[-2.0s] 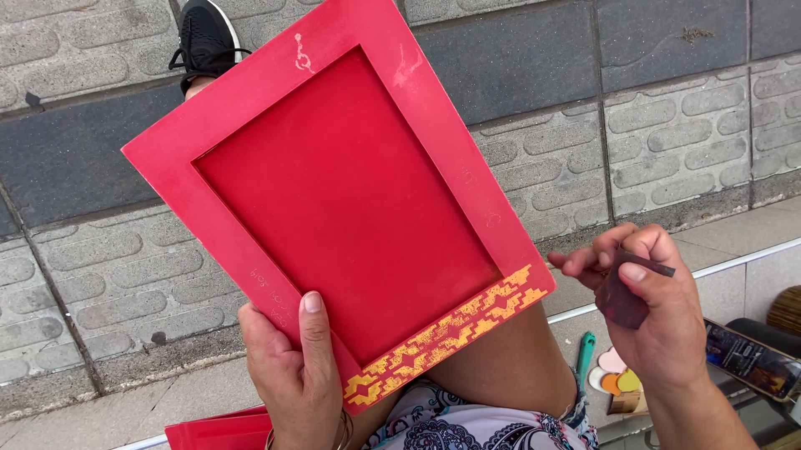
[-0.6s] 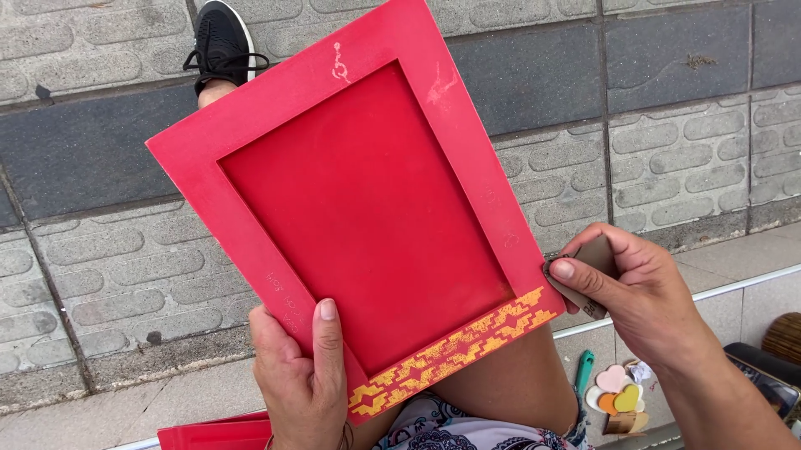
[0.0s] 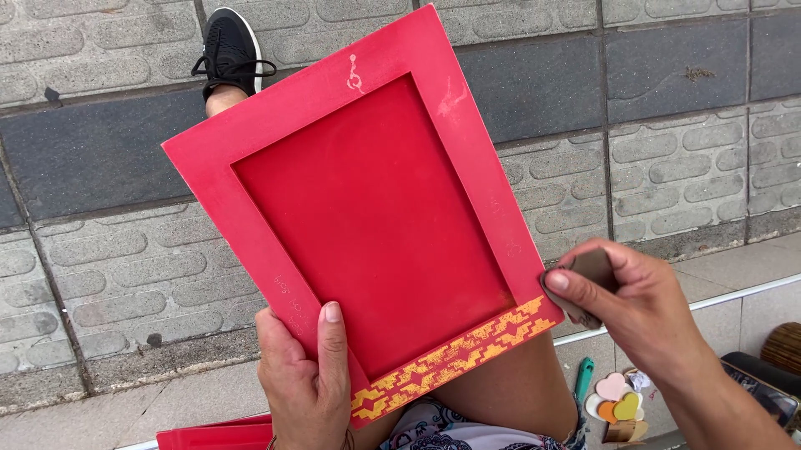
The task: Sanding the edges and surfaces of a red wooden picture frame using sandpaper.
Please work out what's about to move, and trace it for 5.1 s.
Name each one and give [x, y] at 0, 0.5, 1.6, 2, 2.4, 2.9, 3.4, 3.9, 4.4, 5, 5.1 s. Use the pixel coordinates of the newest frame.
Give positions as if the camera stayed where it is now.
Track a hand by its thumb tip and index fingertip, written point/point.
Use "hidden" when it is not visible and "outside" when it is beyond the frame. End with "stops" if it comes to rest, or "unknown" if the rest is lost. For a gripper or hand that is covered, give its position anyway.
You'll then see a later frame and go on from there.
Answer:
red wooden picture frame with yellow pattern: [373, 225] [376, 224] [373, 213] [373, 213] [368, 214] [375, 221] [385, 239] [387, 236] [389, 224] stops
small piece of sandpaper: [583, 280] [525, 128] [578, 335] [563, 350] [581, 336] [624, 299] [629, 303] [600, 234] [567, 228] [516, 288] [514, 274]
left hand: [330, 313]/[315, 322] [333, 316]/[318, 320] [340, 313]/[328, 318] [341, 312]/[327, 316] [339, 315]/[323, 320] [341, 317]/[330, 324] [384, 367]/[369, 342] [420, 379]/[420, 364] [424, 365]/[427, 389] [420, 363]/[436, 372] [420, 362]/[434, 373]
right hand: [557, 277]/[554, 275] [498, 145]/[505, 149] [561, 321]/[569, 323] [551, 327]/[560, 329] [556, 322]/[561, 327] [614, 293]/[620, 269] [599, 306]/[640, 277] [569, 276]/[564, 252] [574, 259]/[558, 254] [518, 337]/[502, 328] [516, 328]/[499, 320]

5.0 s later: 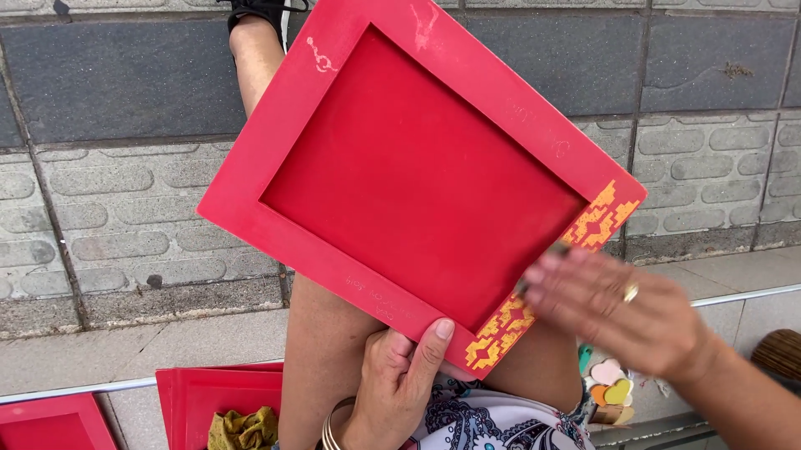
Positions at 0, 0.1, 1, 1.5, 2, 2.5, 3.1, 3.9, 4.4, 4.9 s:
red wooden picture frame with yellow pattern: [424, 184] [422, 184] [429, 175] [431, 176] [432, 175] [428, 175] [429, 178] [416, 187] [416, 192] [408, 189]
small piece of sandpaper: [547, 266] [548, 252] [561, 234] [525, 273] [498, 298] [512, 303] [549, 258] [515, 293] [535, 291] [619, 217]
left hand: [442, 333]/[454, 344] [441, 332]/[451, 344] [445, 327]/[453, 338] [445, 326]/[452, 334] [446, 325]/[450, 332] [442, 325]/[450, 330] [443, 326]/[451, 337] [437, 328]/[445, 341] [436, 331]/[444, 339] [430, 333]/[439, 341]
right hand: [542, 316]/[528, 305] [543, 307]/[527, 297] [570, 290]/[542, 270] [542, 332]/[509, 302] [508, 349]/[488, 329] [504, 366]/[489, 348] [516, 327]/[507, 319] [518, 333]/[506, 324] [550, 313]/[540, 306] [577, 292]/[565, 284]

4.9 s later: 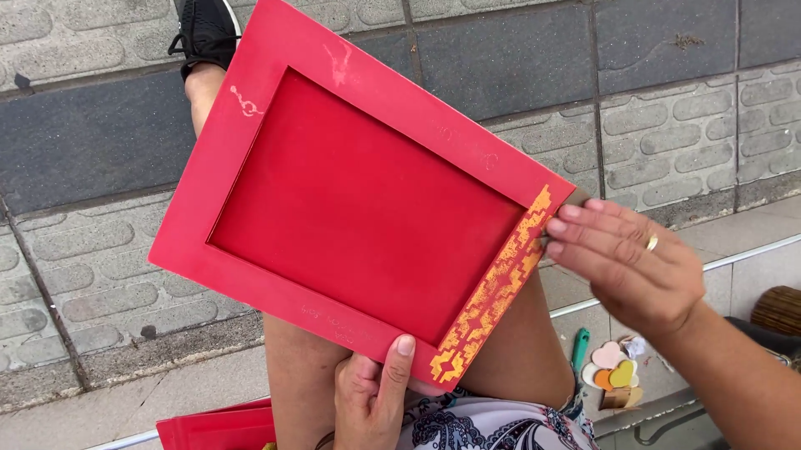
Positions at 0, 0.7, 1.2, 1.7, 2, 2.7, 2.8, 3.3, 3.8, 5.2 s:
red wooden picture frame with yellow pattern: [365, 210] [364, 209] [368, 210] [367, 213] [364, 217] [368, 217] [366, 216] [365, 218] [365, 215] [385, 190]
small piece of sandpaper: [567, 212] [515, 254] [549, 232] [497, 274] [522, 240] [493, 293] [517, 269] [522, 242] [552, 196] [482, 311]
left hand: [404, 349]/[415, 355] [402, 347]/[414, 350] [402, 347]/[415, 354] [403, 348]/[415, 354] [404, 352]/[414, 356] [404, 351]/[416, 354] [405, 351]/[416, 356] [405, 353]/[416, 359] [405, 352]/[417, 360] [424, 328]/[432, 354]
right hand: [538, 291]/[526, 284] [525, 292]/[513, 285] [536, 286]/[523, 282] [513, 304]/[503, 298] [530, 284]/[516, 277] [516, 309]/[505, 302] [520, 308]/[509, 303] [533, 275]/[522, 270] [529, 272]/[520, 271] [502, 322]/[489, 317]

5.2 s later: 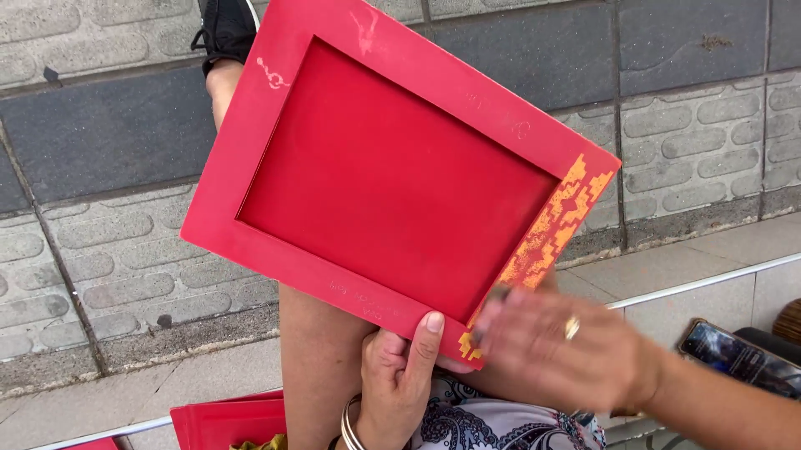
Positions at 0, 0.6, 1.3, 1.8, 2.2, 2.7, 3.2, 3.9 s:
small piece of sandpaper: [492, 306] [484, 322] [493, 322] [515, 304] [540, 274] [508, 308] [516, 294] [507, 288]
left hand: [433, 322]/[441, 348] [434, 323]/[447, 332] [432, 324]/[444, 337] [432, 320]/[444, 336] [430, 319]/[437, 345] [428, 319]/[440, 339] [423, 323]/[432, 344] [426, 327]/[431, 356]
right hand: [512, 318]/[498, 313] [504, 323]/[494, 322] [513, 327]/[500, 323] [524, 327]/[510, 323] [534, 326]/[519, 321] [526, 327]/[514, 317] [531, 303]/[517, 302] [523, 304]/[508, 301]

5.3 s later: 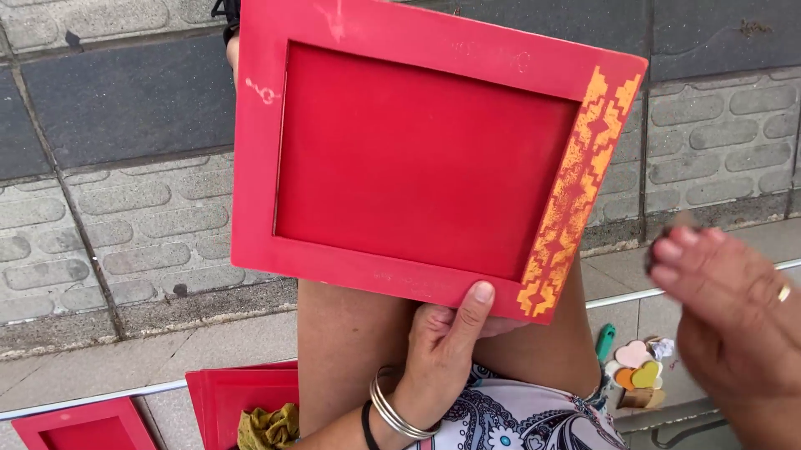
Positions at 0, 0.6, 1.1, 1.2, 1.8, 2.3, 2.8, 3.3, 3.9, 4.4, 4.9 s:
red wooden picture frame with yellow pattern: [423, 162] [450, 183] [427, 210] [425, 209] [426, 204] [426, 202] [424, 206] stops
small piece of sandpaper: [665, 241] [600, 253] [577, 200] [520, 248] [569, 206] [560, 233] [554, 236] [603, 197] [616, 188] [615, 201] [635, 189]
left hand: [487, 294]/[514, 289] [395, 363]/[415, 351] [362, 318]/[338, 297] [346, 316]/[326, 293] [327, 309]/[311, 279] [327, 312]/[313, 282] [329, 305]/[319, 280] [327, 307]/[321, 287] [330, 305]/[320, 281] [328, 306]/[318, 280] [328, 308]/[313, 281]
right hand: [632, 286]/[625, 287] [598, 289]/[582, 273] [567, 246]/[553, 228] [539, 284]/[520, 263] [558, 265]/[541, 249] [558, 273]/[544, 256] [565, 276]/[550, 258] [582, 253]/[565, 238] [589, 249]/[573, 236] [611, 250]/[591, 238] [620, 246]/[597, 232]

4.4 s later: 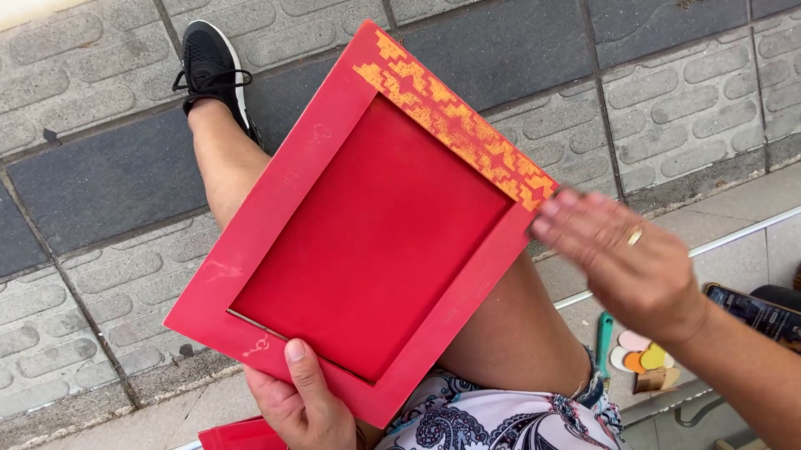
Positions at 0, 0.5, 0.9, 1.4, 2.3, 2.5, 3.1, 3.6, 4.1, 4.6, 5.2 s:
red wooden picture frame with yellow pattern: [370, 238] [371, 242] [373, 245] [371, 244] [371, 244] [371, 246] [370, 245] [369, 247] [375, 247] [346, 307] [284, 327]
small piece of sandpaper: [548, 207] [563, 193] [539, 239] [544, 228] [520, 253] [528, 242] [559, 205] [588, 246] [557, 200] [489, 334] [481, 317]
left hand: [292, 352]/[283, 328] [292, 354]/[278, 329] [292, 356]/[275, 330] [292, 355]/[276, 329] [290, 355]/[276, 331] [288, 354]/[274, 328] [274, 335]/[262, 310] [273, 337]/[269, 320] [280, 338]/[274, 319] [263, 371]/[260, 357] [240, 372]/[228, 351]
right hand: [555, 254]/[531, 247] [563, 249]/[536, 241] [555, 264]/[530, 248] [563, 263]/[531, 245] [540, 276]/[516, 264] [587, 221]/[568, 204] [578, 222]/[563, 193] [601, 256]/[585, 227] [576, 221]/[560, 192] [529, 345]/[498, 322] [489, 324]/[456, 314]

